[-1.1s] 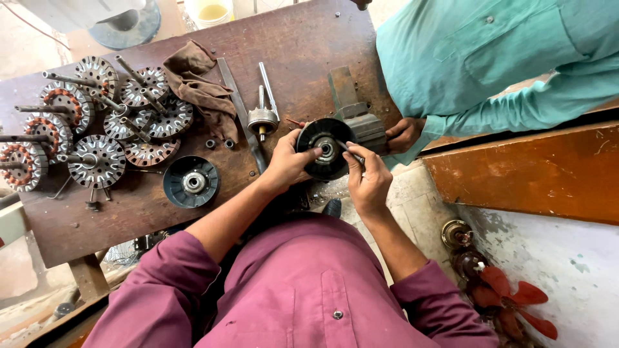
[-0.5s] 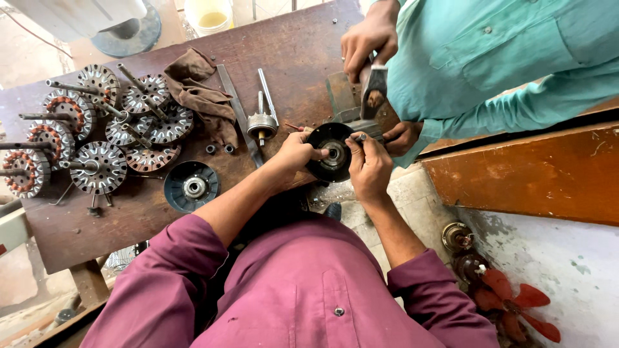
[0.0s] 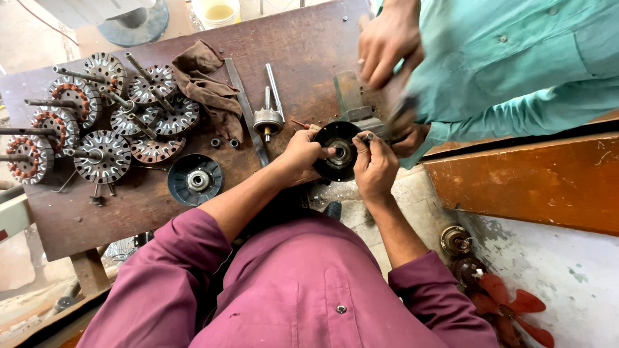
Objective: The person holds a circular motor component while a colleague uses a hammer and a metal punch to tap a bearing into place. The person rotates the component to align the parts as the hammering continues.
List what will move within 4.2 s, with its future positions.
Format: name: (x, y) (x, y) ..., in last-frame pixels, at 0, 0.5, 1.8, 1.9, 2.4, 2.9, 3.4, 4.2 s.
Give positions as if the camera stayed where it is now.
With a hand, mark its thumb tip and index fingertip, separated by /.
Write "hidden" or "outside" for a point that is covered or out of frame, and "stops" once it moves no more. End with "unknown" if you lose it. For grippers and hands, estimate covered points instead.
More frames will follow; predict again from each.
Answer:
black round motor end cover: (339, 152) (340, 151) (341, 152) (340, 150) (310, 165) (198, 213) (209, 200) (265, 192)
thin metal punch: (367, 138) (367, 136) (367, 137) (366, 137) (384, 145) (301, 105) (300, 114) (300, 114)
left hand: (333, 151)/(336, 143) (335, 150)/(338, 143) (337, 149)/(339, 143) (337, 149)/(339, 141) (301, 171)/(296, 155) (195, 225)/(187, 208) (202, 215)/(197, 195) (248, 204)/(248, 175)
right hand: (354, 137)/(359, 138) (357, 135)/(361, 136) (357, 135)/(360, 135) (364, 134)/(365, 132) (397, 122)/(387, 120) (307, 114)/(307, 102) (301, 142)/(304, 138) (299, 164)/(289, 157)

